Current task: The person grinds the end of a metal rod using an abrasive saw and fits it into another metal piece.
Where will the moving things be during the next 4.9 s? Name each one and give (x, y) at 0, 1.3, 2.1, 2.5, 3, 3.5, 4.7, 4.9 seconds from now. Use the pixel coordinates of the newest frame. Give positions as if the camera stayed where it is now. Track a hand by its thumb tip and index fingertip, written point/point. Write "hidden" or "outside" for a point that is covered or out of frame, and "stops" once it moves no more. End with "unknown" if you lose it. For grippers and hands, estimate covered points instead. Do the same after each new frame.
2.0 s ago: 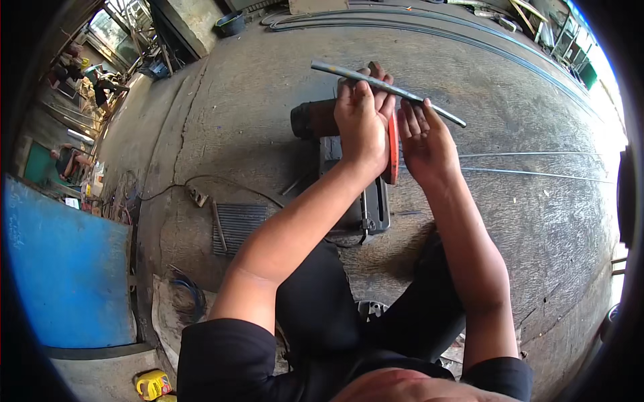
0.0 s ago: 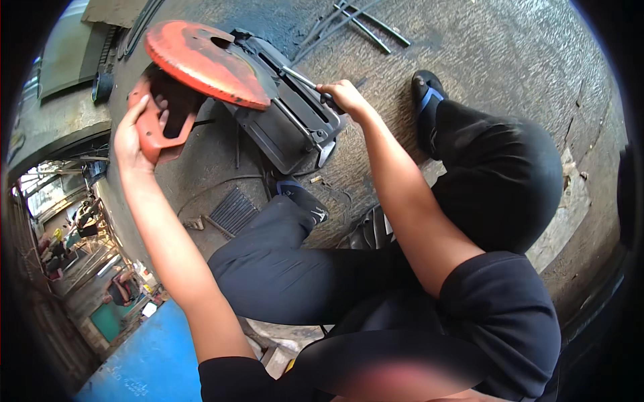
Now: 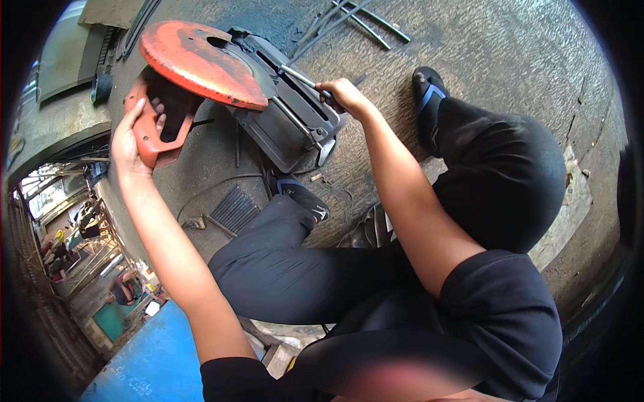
short metal rod: (320, 89) (311, 105) (318, 96) (324, 93) (321, 95) (318, 93) (312, 100) (312, 100)
right hand: (317, 85)/(319, 97) (305, 101)/(310, 115) (309, 96)/(315, 101) (309, 91)/(310, 88) (305, 94)/(306, 90) (306, 94)/(308, 92) (302, 100)/(304, 110) (301, 100)/(304, 109)

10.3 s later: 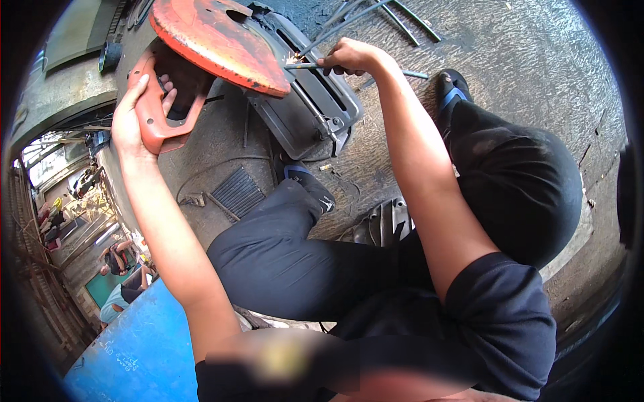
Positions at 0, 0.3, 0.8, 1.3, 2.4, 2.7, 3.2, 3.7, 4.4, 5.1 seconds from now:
short metal rod: (355, 67) (358, 67) (348, 49) (357, 36) (313, 49) (314, 47) (349, 65) (353, 64) (356, 75) (355, 86)
orange abrasive chop saw: (219, 55) (220, 56) (217, 56) (224, 63) (225, 78) stops
left hand: (144, 77)/(154, 68) (143, 77)/(151, 67) (143, 79)/(149, 68) (146, 81)/(157, 73) (136, 87)/(146, 81) stops
right hand: (319, 65)/(331, 74) (318, 66)/(329, 71) (311, 52)/(318, 47) (327, 42)/(340, 46) (321, 48)/(324, 44) (325, 50)/(327, 49) (323, 64)/(325, 66) (327, 67)/(328, 65) (325, 65)/(328, 79) (318, 75)/(322, 87)

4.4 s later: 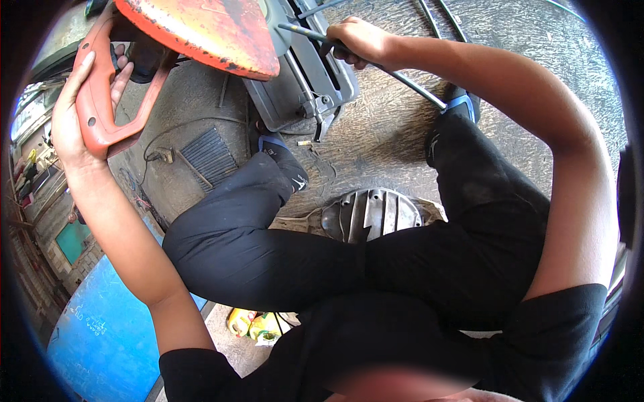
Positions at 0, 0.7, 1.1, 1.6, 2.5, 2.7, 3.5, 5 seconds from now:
short metal rod: (364, 57) (360, 70) (359, 67) (357, 59) (359, 59) (359, 55) (354, 66) (319, 8)
right hand: (330, 38)/(329, 54) (318, 47)/(320, 61) (319, 49)/(325, 50) (329, 42)/(325, 56) (326, 50)/(324, 44) (329, 45)/(326, 43) (318, 51)/(319, 45) (326, 8)/(339, 7)

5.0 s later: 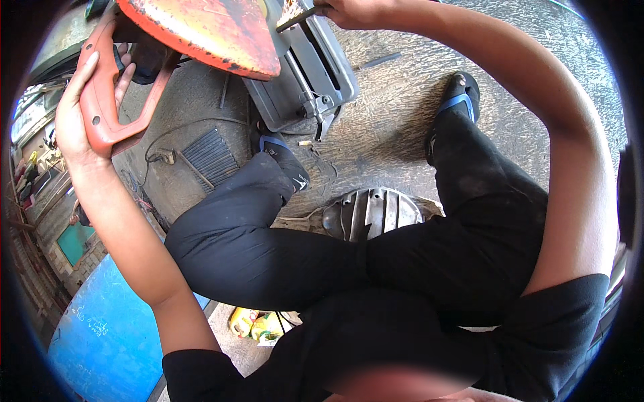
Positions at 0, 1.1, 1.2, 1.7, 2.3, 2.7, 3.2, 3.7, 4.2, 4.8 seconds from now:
short metal rod: (318, 9) (341, 61) (344, 62) (355, 56) (354, 70) (354, 68) (362, 57) (351, 60) (355, 56) (356, 66)
right hand: (324, 9)/(337, 8) (309, 49)/(316, 48) (311, 50)/(317, 48) (320, 46)/(324, 44) (321, 50)/(324, 61) (318, 54)/(323, 52) (332, 42)/(330, 50) (318, 45)/(321, 46) (326, 46)/(324, 45) (331, 56)/(326, 50)

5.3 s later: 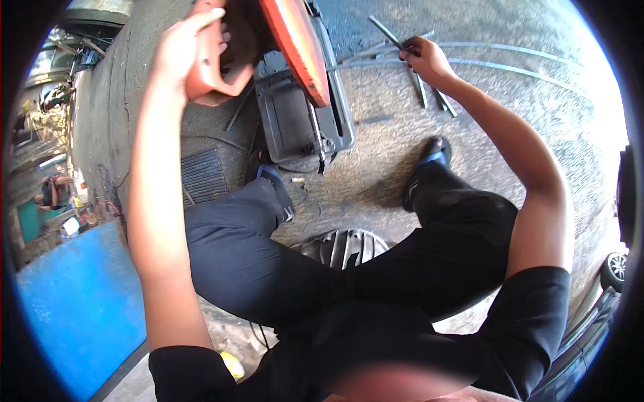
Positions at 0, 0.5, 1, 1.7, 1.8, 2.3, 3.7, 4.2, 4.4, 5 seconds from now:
short metal rod: (415, 58) (305, 29) (241, 114) (264, 117) (264, 117) (252, 120) (249, 47) (430, 58) (392, 68) (367, 67)
orange abrasive chop saw: (284, 50) (180, 71) (180, 71) (180, 71) (180, 71) (180, 71) (180, 71) (275, 37) (274, 38) (267, 39)
left hand: (217, 13)/(219, 15) (242, 16)/outside (225, 120)/(239, 87) (258, 132)/(259, 102) (259, 134)/(259, 104) (258, 145)/(249, 117) (212, 55)/(203, 46) (213, 17)/(199, 8) (212, 19)/(218, 16) (205, 18)/(209, 14)
right hand: (400, 56)/(401, 52) (297, 29)/(304, 14) (239, 124)/(262, 103) (260, 121)/(278, 104) (262, 120)/(277, 103) (252, 125)/(271, 98) (333, 42)/(268, 38) (429, 53)/(430, 51) (394, 64)/(398, 63) (368, 64)/(375, 60)

